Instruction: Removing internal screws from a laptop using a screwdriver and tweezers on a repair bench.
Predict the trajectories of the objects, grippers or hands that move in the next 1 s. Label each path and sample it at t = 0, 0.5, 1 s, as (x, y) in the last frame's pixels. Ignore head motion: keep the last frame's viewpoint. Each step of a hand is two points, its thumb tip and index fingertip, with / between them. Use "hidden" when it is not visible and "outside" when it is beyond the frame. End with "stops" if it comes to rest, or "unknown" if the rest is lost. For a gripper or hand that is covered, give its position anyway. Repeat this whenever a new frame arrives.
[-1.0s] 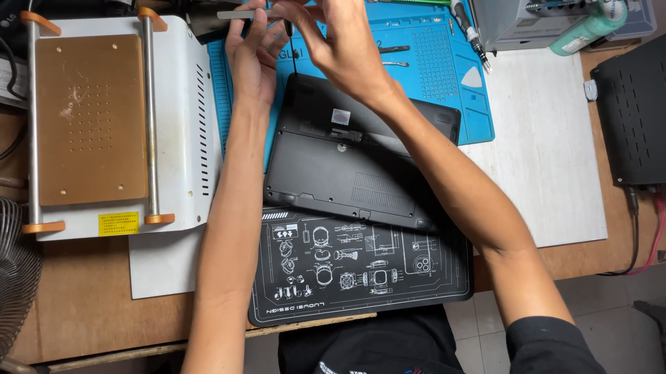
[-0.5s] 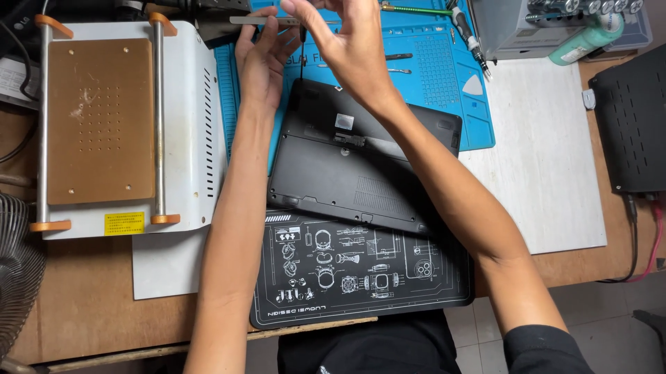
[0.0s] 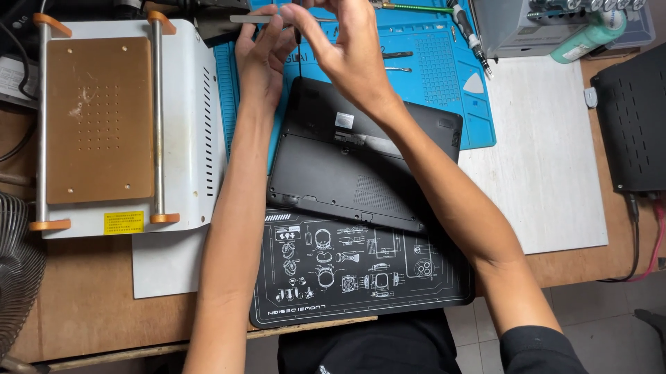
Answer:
black precision screwdriver: (298, 31) (303, 19) (310, 18)
right hand: (290, 7)/(298, 2) (292, 18)/(311, 8) (308, 15)/outside

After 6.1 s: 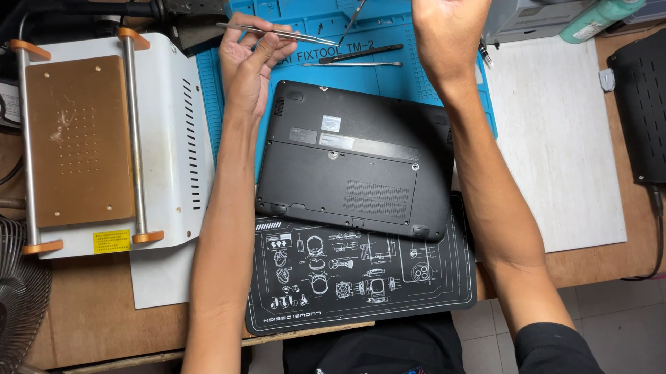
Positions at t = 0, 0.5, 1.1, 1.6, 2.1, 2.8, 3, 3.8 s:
metal tweezers: (277, 33) (279, 33) (256, 25) (268, 27) stops
black precision screwdriver: hidden hidden (284, 48) (247, 100) (248, 109) (242, 112) (244, 116) (238, 119)
left hand: (278, 34)/(267, 28) (279, 34)/(269, 26) (258, 24)/(251, 9) (254, 25)/(247, 7) (256, 26)/(250, 9) (259, 27)/(254, 12) stops

